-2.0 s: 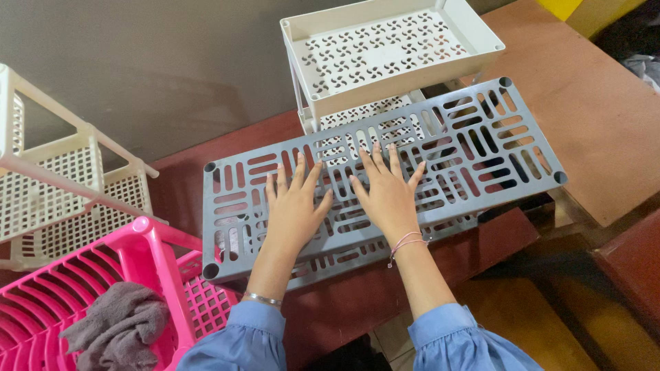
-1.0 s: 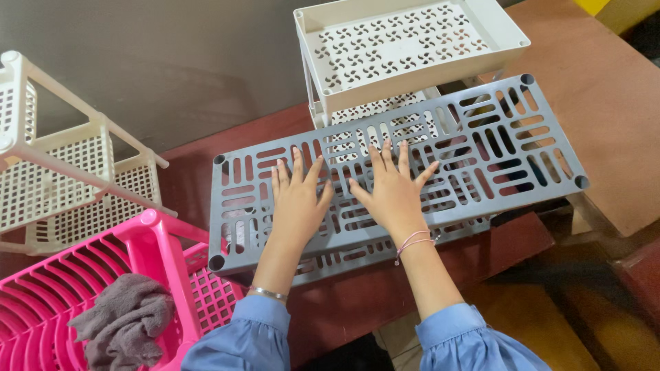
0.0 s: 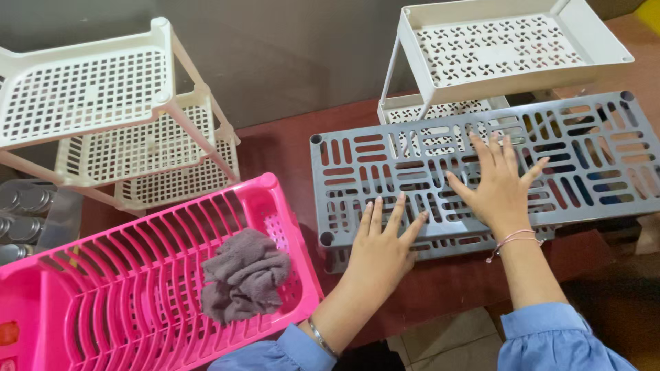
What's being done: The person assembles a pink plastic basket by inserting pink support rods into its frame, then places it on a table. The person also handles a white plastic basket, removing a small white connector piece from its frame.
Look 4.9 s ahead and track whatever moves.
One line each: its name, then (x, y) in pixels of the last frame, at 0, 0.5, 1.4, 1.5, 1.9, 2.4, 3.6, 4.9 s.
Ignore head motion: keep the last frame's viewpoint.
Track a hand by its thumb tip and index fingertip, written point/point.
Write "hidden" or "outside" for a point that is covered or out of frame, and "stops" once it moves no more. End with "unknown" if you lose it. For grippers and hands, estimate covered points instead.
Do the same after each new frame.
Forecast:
pink plastic dish rack: (144, 289) (144, 289) (144, 289) (144, 289) (144, 289) (144, 289) (243, 216) (237, 217)
gray cloth: (244, 275) (244, 275) (257, 177) (264, 154) (274, 143) hidden hidden (305, 162)
gray slotted plastic rack: (485, 170) (485, 170) (485, 170) (485, 170) (485, 170) (485, 170) (562, 175) (542, 171)
left hand: (411, 252)/(425, 211) (336, 258)/(336, 209) (272, 198)/(273, 175) (274, 173)/(281, 153) (274, 158)/(277, 136) (328, 274)/(296, 223) (342, 273)/(354, 242) (354, 269)/(354, 211)
right hand: (449, 176)/(474, 136) (443, 199)/(452, 176) (383, 238)/(389, 205) (386, 240)/(391, 206) (413, 266)/(411, 215) (425, 232)/(403, 213) (501, 260)/(495, 218) (364, 241)/(385, 248)

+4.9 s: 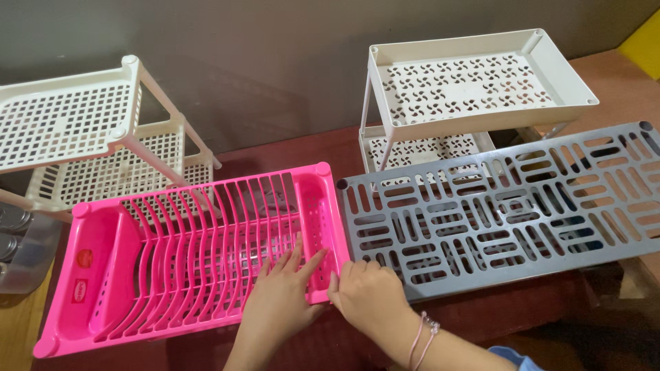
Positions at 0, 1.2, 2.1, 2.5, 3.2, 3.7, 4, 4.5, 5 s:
pink plastic dish rack: (196, 256) (196, 255) (209, 259) (209, 258) (207, 258) (208, 257) (203, 257) stops
small pink round cap: (323, 168) (323, 168) hidden hidden hidden hidden (318, 174) (323, 170) (318, 201)
left hand: (320, 306)/(323, 245) (314, 274)/(304, 246) (286, 191)/(268, 152) (280, 180)/(265, 179) (278, 181)/(261, 184) stops
right hand: (330, 278)/(351, 285) (308, 247)/(313, 239) (310, 169)/(328, 160) (311, 165)/(326, 165) (315, 175)/(328, 171) (316, 174)/(325, 172) (318, 179)/(317, 166) (313, 225)/(317, 214) (317, 201)/(332, 162)

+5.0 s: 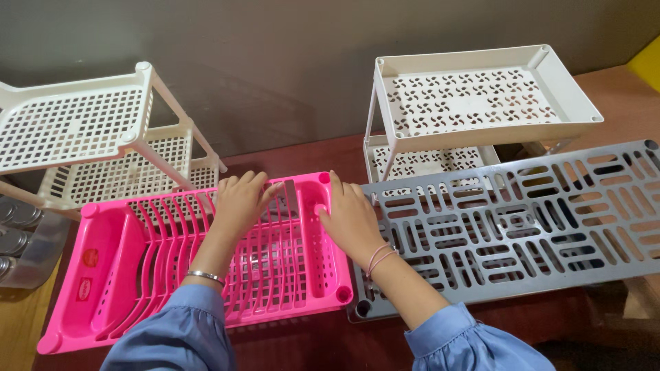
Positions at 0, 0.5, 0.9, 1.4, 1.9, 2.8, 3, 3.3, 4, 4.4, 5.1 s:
pink plastic dish rack: (204, 258) (203, 253) (204, 256) (221, 256) (227, 259) (223, 257) (223, 258) (220, 258) (211, 254) (212, 255) (207, 256)
small pink round cap: (89, 210) (89, 210) (89, 210) hidden hidden (104, 204) (103, 203) (138, 208) (244, 224) (340, 239) (340, 239)
left hand: (279, 187)/(262, 187) (281, 188)/(263, 188) (280, 186)/(269, 182) (103, 200)/(95, 193) (101, 212)/(94, 207) (105, 205)/(95, 206) (106, 203)/(94, 210) (96, 207)/(89, 218) (303, 246)/(307, 222) (266, 254)/(270, 228) (76, 321)/(55, 339)
right hand: (319, 209)/(334, 171) (323, 216)/(335, 175) (324, 214)/(337, 174) (324, 201)/(337, 164) (327, 193)/(330, 165) (326, 193)/(330, 164) (327, 193)/(331, 164) (326, 194)/(331, 164) (325, 182)/(328, 160) stops

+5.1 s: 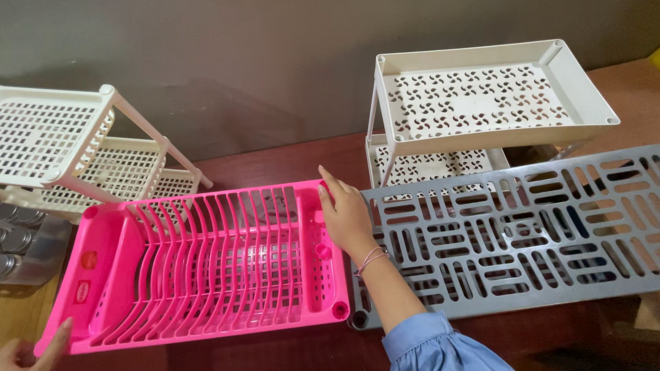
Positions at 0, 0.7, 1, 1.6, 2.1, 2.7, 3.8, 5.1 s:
small pink round cap: (43, 348) (46, 351) (41, 357) (46, 365) hidden hidden hidden hidden
left hand: (74, 324)/(54, 342) (53, 313)/(46, 344) (50, 305)/(56, 329) (54, 308)/(53, 318) (53, 306)/(52, 329) (48, 302)/(55, 325) (110, 276)/(72, 289) (285, 270)/(291, 253)
right hand: (321, 189)/(322, 168) (295, 241)/(320, 203) (289, 273)/(319, 220) (292, 270)/(319, 223) (293, 269)/(318, 224) (293, 272)/(318, 226) (294, 276)/(316, 228) (323, 248)/(335, 224)

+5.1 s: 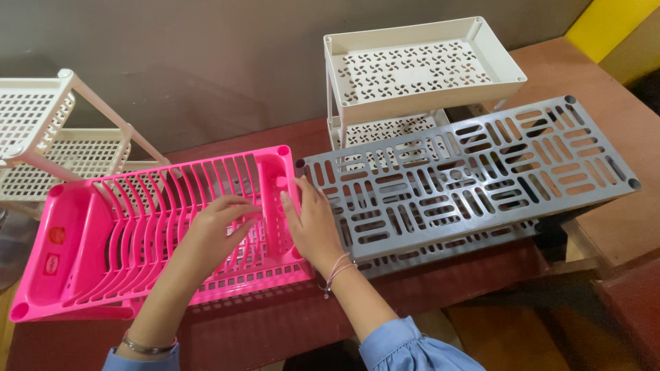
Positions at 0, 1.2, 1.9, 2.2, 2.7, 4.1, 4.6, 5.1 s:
pink plastic dish rack: (170, 232) (142, 236) (146, 234) (149, 231) (152, 231) (142, 237) (125, 235) (133, 236)
left hand: (252, 226)/(256, 211) (232, 275)/(233, 254) (235, 277)/(234, 257) (240, 276)/(238, 257) (249, 286)/(254, 256) (227, 178)/(221, 176) (180, 156)/(182, 154) (213, 167)/(199, 167)
right hand: (284, 199)/(296, 181) (249, 269)/(254, 252) (253, 270)/(252, 263) (263, 267)/(268, 262) (290, 289)/(300, 270) (270, 181)/(252, 164) (235, 180)/(241, 172) (263, 173)/(266, 143)

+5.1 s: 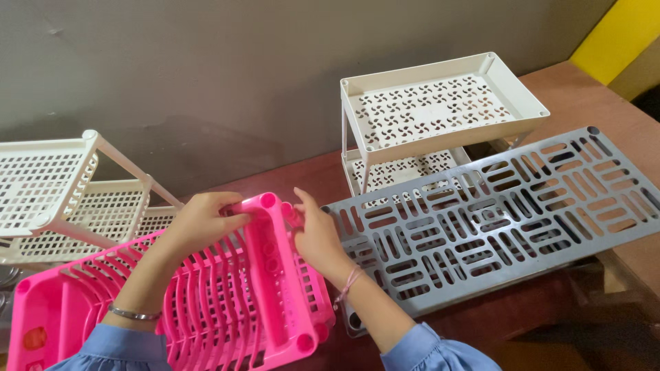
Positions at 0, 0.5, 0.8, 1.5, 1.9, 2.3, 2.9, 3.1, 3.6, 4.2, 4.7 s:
pink plastic dish rack: (170, 299) (184, 287) (191, 289) (172, 309) (185, 313) (188, 358) outside outside outside outside outside
left hand: (245, 219)/(231, 219) (234, 215)/(233, 201) (114, 268)/(92, 241) (80, 293)/(89, 292) (49, 337)/(70, 325) (55, 326)/(82, 307) outside/(104, 356) outside outside outside (320, 295)/(330, 298)
right hand: (295, 222)/(296, 191) (292, 239)/(300, 232) (301, 256)/(310, 239) (293, 347)/(307, 318) (315, 357)/(306, 343) outside outside outside outside outside outside

